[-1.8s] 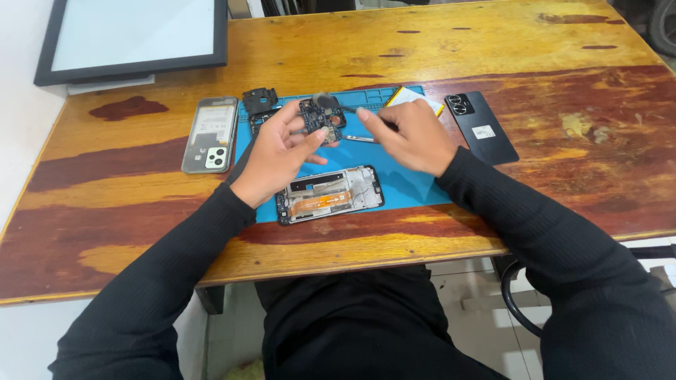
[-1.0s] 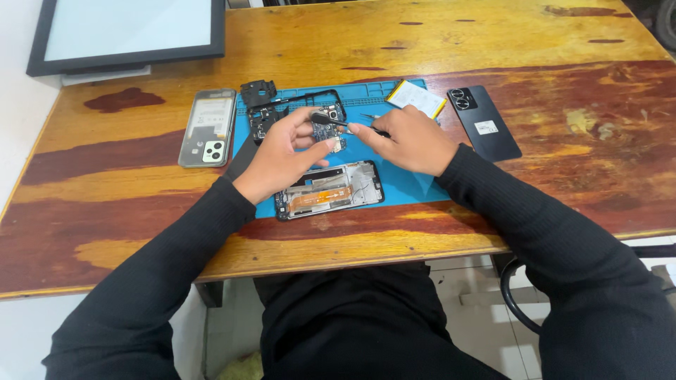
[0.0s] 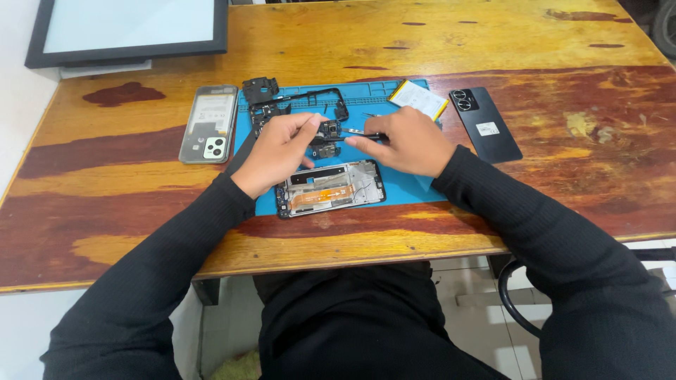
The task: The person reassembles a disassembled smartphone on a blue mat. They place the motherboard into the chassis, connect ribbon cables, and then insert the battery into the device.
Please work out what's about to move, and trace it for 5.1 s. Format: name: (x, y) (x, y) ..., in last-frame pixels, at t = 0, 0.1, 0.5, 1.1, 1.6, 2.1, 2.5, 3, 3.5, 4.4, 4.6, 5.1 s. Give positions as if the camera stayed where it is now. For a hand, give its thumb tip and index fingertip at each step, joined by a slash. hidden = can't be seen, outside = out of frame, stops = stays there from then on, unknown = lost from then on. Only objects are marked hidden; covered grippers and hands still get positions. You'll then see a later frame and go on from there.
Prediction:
small black cleaning brush: (349, 138) (350, 148) (348, 149) (345, 137) (353, 151) (345, 134) (355, 138) (357, 131) (361, 154) (357, 145) (351, 131) (353, 124)
left hand: (316, 120)/(330, 124) (317, 118)/(330, 123) (323, 122)/(325, 141) (314, 122)/(323, 136) (316, 124)/(323, 140) (313, 123)/(325, 139) (316, 124)/(324, 138) (319, 126)/(328, 140) (321, 126)/(325, 146) (315, 123)/(319, 128) stops
right hand: (351, 144)/(368, 140) (356, 154)/(378, 152) (353, 154)/(375, 152) (355, 142)/(376, 140) (359, 156)/(380, 148) (354, 138)/(378, 132) (355, 149)/(382, 144) (364, 138)/(385, 137) (368, 159)/(385, 146) (363, 149)/(383, 140) (361, 141)/(383, 137) (363, 128)/(391, 139)

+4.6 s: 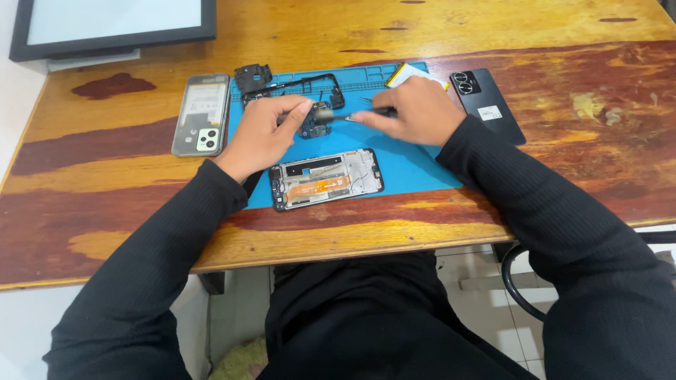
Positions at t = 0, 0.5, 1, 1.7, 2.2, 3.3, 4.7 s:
phone motherboard: (316, 120) (317, 122) (319, 120) (297, 99) (309, 118) (317, 122) (316, 116)
small black cleaning brush: (349, 116) (350, 109) (348, 119) (362, 113) (369, 112) (352, 126) (351, 136)
left hand: (310, 106)/(314, 112) (309, 110)/(315, 110) (312, 108)/(314, 112) (290, 85)/(289, 105) (324, 122)/(325, 112) (320, 154)/(335, 98) (307, 117)/(316, 98)
right hand: (358, 127)/(383, 122) (360, 113)/(391, 124) (357, 126)/(384, 122) (370, 110)/(395, 119) (378, 107)/(413, 120) (362, 123)/(391, 125) (360, 136)/(382, 131)

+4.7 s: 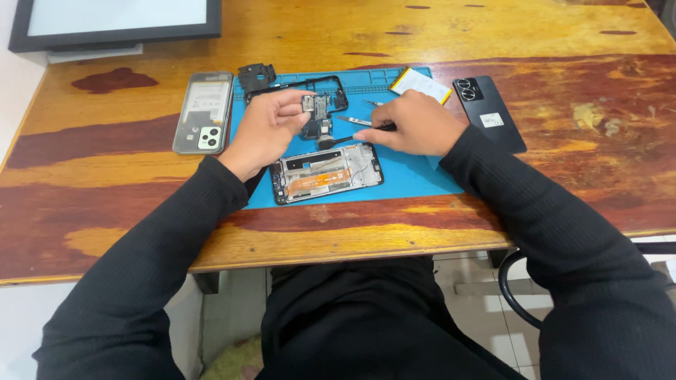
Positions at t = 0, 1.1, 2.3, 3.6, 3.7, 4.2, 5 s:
phone motherboard: (317, 116) (352, 127) (367, 143) (369, 151) (370, 152) (372, 130) (364, 136)
left hand: (308, 117)/(317, 98) (330, 140)/(336, 133) (353, 164)/(340, 166) (361, 183)/(358, 177) (363, 185)/(359, 174) (361, 183)/(360, 178) (363, 179)/(363, 172)
right hand: (360, 138)/(381, 133) (365, 118)/(358, 113) (361, 133)/(350, 126) (360, 139)/(351, 130) (360, 137)/(351, 128) (364, 115)/(360, 108) (358, 123)/(351, 115)

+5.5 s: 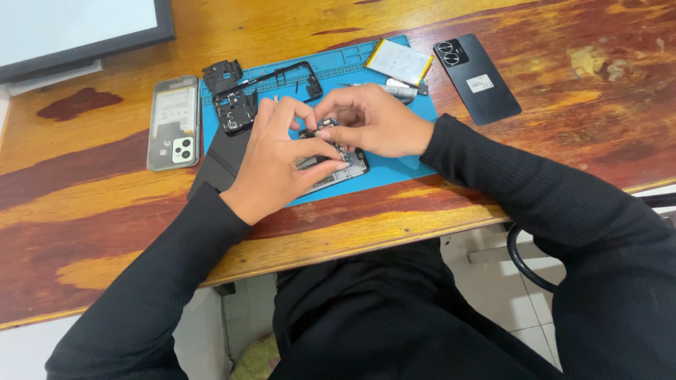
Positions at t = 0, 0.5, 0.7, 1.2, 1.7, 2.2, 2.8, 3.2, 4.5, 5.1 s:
phone motherboard: (334, 139) (333, 136) (330, 138) (279, 115) (286, 125) (286, 138) (279, 136) (283, 140) (295, 154) (291, 146)
thin black antenna cable: hidden hidden hidden (344, 166) (327, 178) (315, 182) (317, 176) (322, 171) stops
left hand: (337, 166)/(335, 158) (334, 166)/(330, 158) (337, 154)/(302, 99) (290, 114)/(282, 101) (288, 117)/(279, 113) (285, 126)/(283, 115) (293, 137)/(287, 124) (300, 142)/(295, 127) (298, 153)/(298, 131) (297, 137)/(302, 129)
right hand: (325, 137)/(314, 126) (327, 126)/(318, 120) (327, 131)/(315, 115) (351, 153)/(358, 147) (330, 179)/(329, 175) (322, 174)/(311, 168) (317, 155)/(317, 163) (321, 149)/(319, 153) (324, 151)/(321, 155) (323, 146)/(321, 148)

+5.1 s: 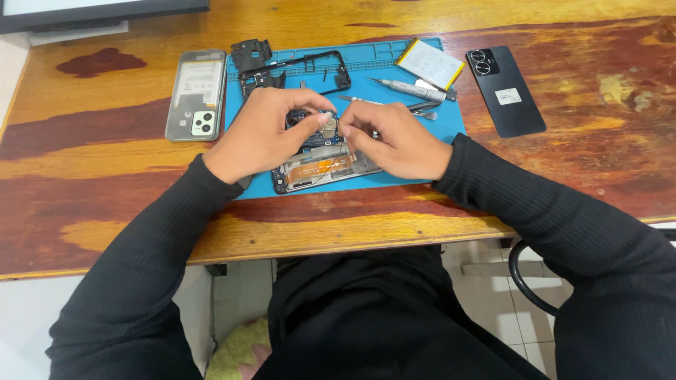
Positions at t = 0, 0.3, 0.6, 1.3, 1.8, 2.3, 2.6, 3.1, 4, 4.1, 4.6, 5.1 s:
right hand: (349, 132)/(347, 134) (346, 132)/(346, 134) (348, 132)/(347, 136) (348, 133)/(347, 137) (347, 130)/(349, 136) (344, 134)/(348, 141) (343, 132)/(347, 139) (342, 144)/(348, 141) (349, 132)/(347, 134) stops

